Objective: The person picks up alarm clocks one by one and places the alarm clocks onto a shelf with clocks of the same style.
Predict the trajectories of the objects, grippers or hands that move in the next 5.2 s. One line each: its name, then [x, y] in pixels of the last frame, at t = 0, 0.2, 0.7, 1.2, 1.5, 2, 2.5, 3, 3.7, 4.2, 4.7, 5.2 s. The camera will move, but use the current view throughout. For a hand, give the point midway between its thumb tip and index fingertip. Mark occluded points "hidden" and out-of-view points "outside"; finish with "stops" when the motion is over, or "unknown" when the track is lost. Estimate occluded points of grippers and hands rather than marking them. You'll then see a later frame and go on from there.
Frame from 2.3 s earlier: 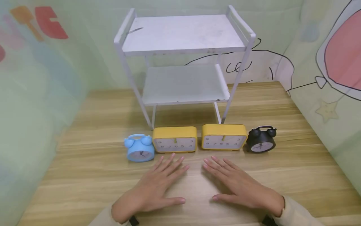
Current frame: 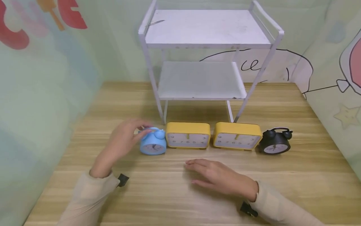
blue twin-bell alarm clock: [153, 143] [153, 143] [153, 140] [150, 134] [157, 129] [182, 123] [194, 118] [194, 117] [196, 114] [196, 113] [196, 111] [204, 93]
left hand: [146, 129] [146, 128] [145, 127] [141, 119] [148, 113] [173, 103] [186, 98] [188, 97] [160, 82] [146, 77] [148, 80] [148, 80]
right hand: [182, 173] [184, 174] [186, 175] [187, 174] [188, 166] [193, 137] [184, 125] [184, 120] [188, 117] [188, 117] [187, 115] [195, 98]

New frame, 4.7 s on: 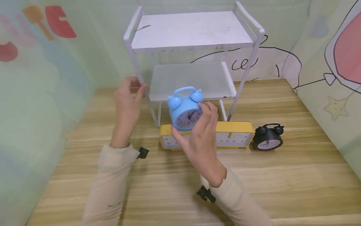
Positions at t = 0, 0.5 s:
blue twin-bell alarm clock: [186, 111] [192, 94]
right hand: [177, 116] [183, 99]

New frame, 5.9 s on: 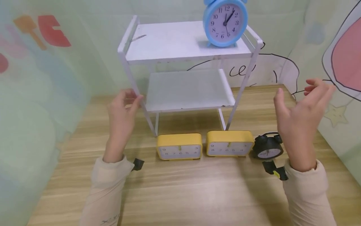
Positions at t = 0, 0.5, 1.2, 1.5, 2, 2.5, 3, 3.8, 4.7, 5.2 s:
left hand: [135, 96] [135, 96] [135, 97] [135, 97] [134, 100] [181, 117] [221, 127] [258, 133] [261, 132] [263, 133]
right hand: [283, 84] [288, 93] [289, 99] [291, 102] [294, 106] [299, 114] [300, 125] [295, 144] stops

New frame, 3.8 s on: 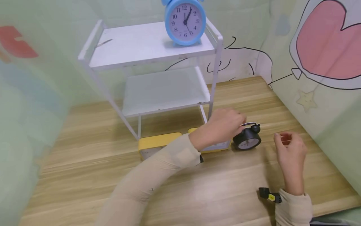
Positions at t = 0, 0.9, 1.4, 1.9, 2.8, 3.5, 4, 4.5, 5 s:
black twin-bell alarm clock: [247, 137] [248, 137] [248, 136] [254, 133] [244, 127] [232, 122] [226, 122] [221, 120] [216, 116]
left hand: [235, 126] [239, 125] [240, 125] [246, 122] [237, 114] [220, 107] [214, 106] [208, 102] [140, 65]
right hand: [271, 133] [270, 135] [270, 135] [268, 134] [268, 126] [233, 127] [215, 126] [211, 123] [209, 119]

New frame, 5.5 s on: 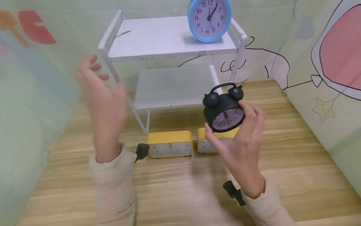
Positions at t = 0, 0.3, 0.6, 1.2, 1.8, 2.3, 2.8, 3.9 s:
black twin-bell alarm clock: [224, 110] [213, 99] [204, 85] [174, 44] [142, 15] [141, 13] [143, 15] [145, 21]
left hand: [101, 69] [114, 77] [116, 83] [119, 87] stops
right hand: [216, 114] [206, 102] [199, 88] [164, 46] [130, 6] [127, 9] [129, 11] [132, 11]

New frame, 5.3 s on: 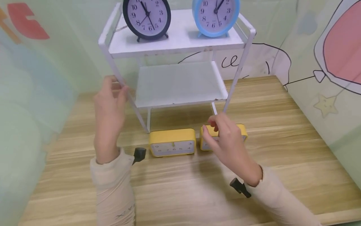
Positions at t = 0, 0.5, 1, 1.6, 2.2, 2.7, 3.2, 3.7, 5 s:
yellow rectangular alarm clock: [173, 143] [173, 143] [173, 143] [173, 143] [174, 142] [174, 142] [173, 139] [173, 135] [178, 134]
left hand: [121, 86] [121, 85] [126, 91] [169, 133] [170, 136] [170, 137] [168, 136] stops
right hand: [200, 126] [209, 132] [213, 132] [215, 134] [213, 134] [213, 135] [212, 137] [207, 141] [185, 135]

